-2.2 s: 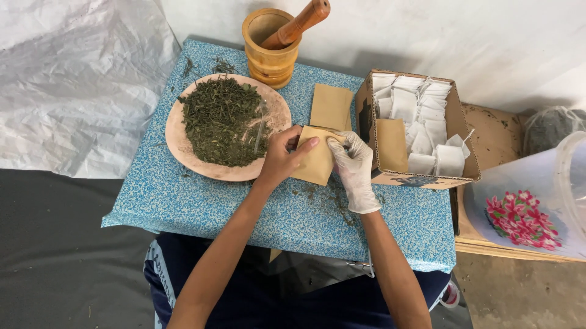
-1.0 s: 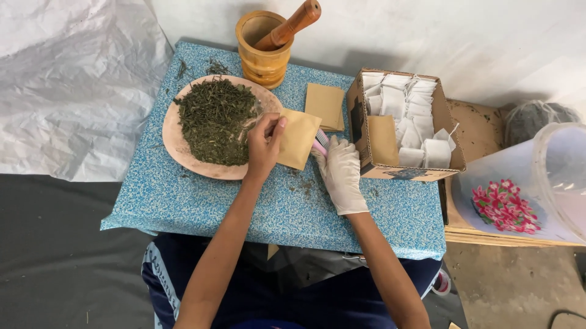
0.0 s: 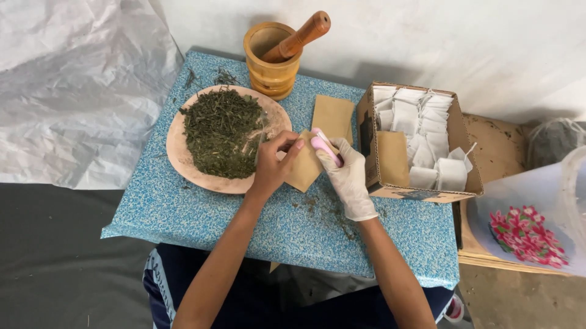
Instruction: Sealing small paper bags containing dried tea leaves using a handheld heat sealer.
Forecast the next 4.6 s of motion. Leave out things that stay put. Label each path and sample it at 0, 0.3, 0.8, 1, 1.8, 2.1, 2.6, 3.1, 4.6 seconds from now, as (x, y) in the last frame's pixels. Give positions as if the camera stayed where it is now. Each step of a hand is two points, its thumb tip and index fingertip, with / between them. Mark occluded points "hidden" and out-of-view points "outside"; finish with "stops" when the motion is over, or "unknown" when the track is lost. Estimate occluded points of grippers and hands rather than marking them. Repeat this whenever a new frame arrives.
right hand: (314, 151)/(320, 144) (307, 154)/(316, 147) (305, 155)/(316, 148) (305, 157)/(316, 149) stops

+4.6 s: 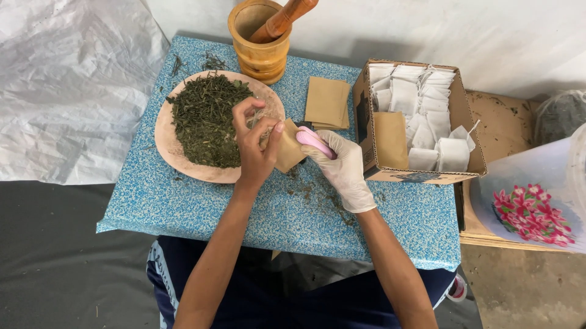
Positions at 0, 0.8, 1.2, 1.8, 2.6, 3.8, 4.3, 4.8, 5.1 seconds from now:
brown paper pouch: (288, 148) (287, 150) (287, 150) (286, 149) (283, 147) (280, 144) (279, 144) (277, 143) (267, 133)
left hand: (284, 122)/(280, 132) (290, 125)/(286, 132) (289, 125)/(285, 133) (284, 122)/(279, 131) (279, 119)/(275, 129) (274, 116)/(269, 127) (272, 115)/(267, 127) (268, 114)/(265, 127) (251, 111)/(251, 125)

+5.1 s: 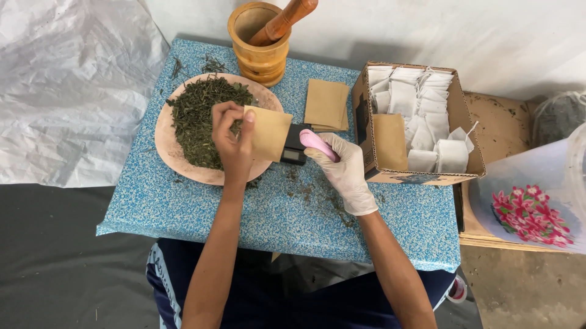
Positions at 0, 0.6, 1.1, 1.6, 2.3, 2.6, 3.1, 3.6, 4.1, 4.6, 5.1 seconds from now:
brown paper pouch: (266, 133) (283, 144) (289, 149) (293, 149) (292, 157) (292, 157) (291, 154) (290, 152) (289, 150) stops
left hand: (251, 111)/(251, 125) (273, 120)/(272, 130) (282, 124)/(285, 131) (289, 129)/(288, 128) (295, 134)/(298, 134) (297, 135)/(297, 136) (295, 134)/(291, 138) (294, 133)/(289, 138) (291, 131)/(287, 138) (290, 130)/(285, 137) (287, 128)/(282, 134)

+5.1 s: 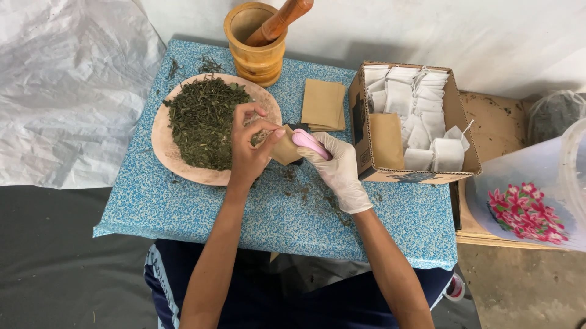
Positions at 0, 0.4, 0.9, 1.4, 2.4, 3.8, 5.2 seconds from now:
brown paper pouch: (285, 148) (284, 150) (283, 155) (280, 153) (276, 152) (273, 148) (283, 163)
pink handheld heat sealer: (309, 143) (309, 144) (308, 144) (307, 146) (307, 147) (310, 149) (322, 147)
left hand: (284, 128)/(280, 135) (291, 133)/(284, 137) (289, 131)/(278, 140) (284, 128)/(272, 138) (278, 124)/(268, 135) (268, 119)/(258, 131) (298, 137)/(295, 122)
right hand: (292, 151)/(301, 143) (292, 151)/(301, 144) (292, 150)/(300, 144) (291, 152)/(299, 147) (291, 153)/(298, 149) (296, 155)/(303, 150) (330, 137)/(310, 134)

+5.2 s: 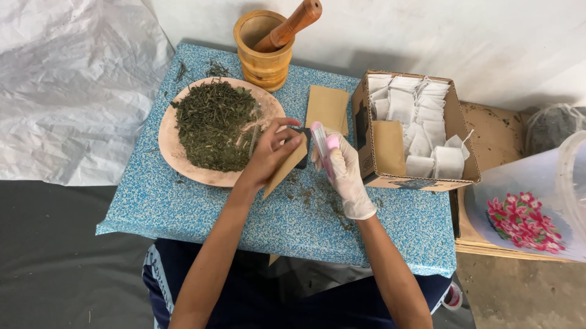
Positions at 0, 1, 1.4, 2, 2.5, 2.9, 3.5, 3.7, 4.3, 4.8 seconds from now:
brown paper pouch: (287, 164) (298, 146) (298, 146) (292, 141) (297, 141) (300, 146) (297, 145) (291, 145) (292, 140) (293, 148)
pink handheld heat sealer: (325, 149) (335, 148) (334, 130) (338, 127) (331, 129) (333, 130) (326, 132) (319, 131) (324, 128) (323, 135)
left hand: (301, 139)/(300, 124) (297, 139)/(297, 140) (292, 131)/(294, 132) (283, 126)/(284, 127) (286, 128)/(288, 128) (288, 134)/(289, 135) (289, 131)/(289, 131) (289, 131)/(288, 131) (287, 126)/(286, 130) (292, 132)/(291, 138)
right hand: (334, 140)/(314, 136) (347, 124)/(326, 146) (328, 134)/(329, 125) (336, 132)/(334, 126) (323, 134)/(327, 124) (316, 132)/(329, 121) (310, 134)/(323, 123) (303, 136)/(315, 123) (314, 131)/(321, 123) (308, 140)/(321, 126)

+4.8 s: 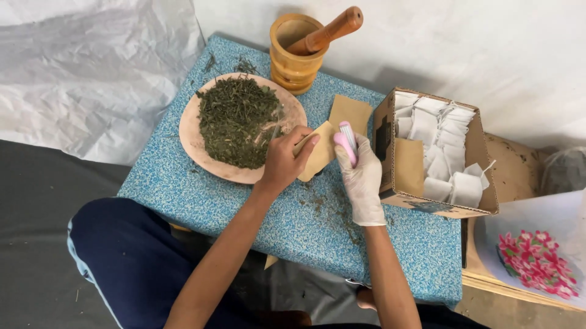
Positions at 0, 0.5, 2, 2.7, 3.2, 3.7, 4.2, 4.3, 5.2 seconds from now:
pink handheld heat sealer: (347, 143) (343, 146) (335, 145) (336, 143) (336, 144) (339, 142) (341, 136) (340, 137) (337, 139)
right hand: (332, 146)/(346, 134) (329, 150)/(343, 139) (327, 146)/(329, 146) (327, 145)/(327, 145) (332, 141)/(331, 153) (334, 140)/(334, 151) (335, 137)/(335, 145) (335, 139)/(334, 146) (327, 142)/(328, 139)

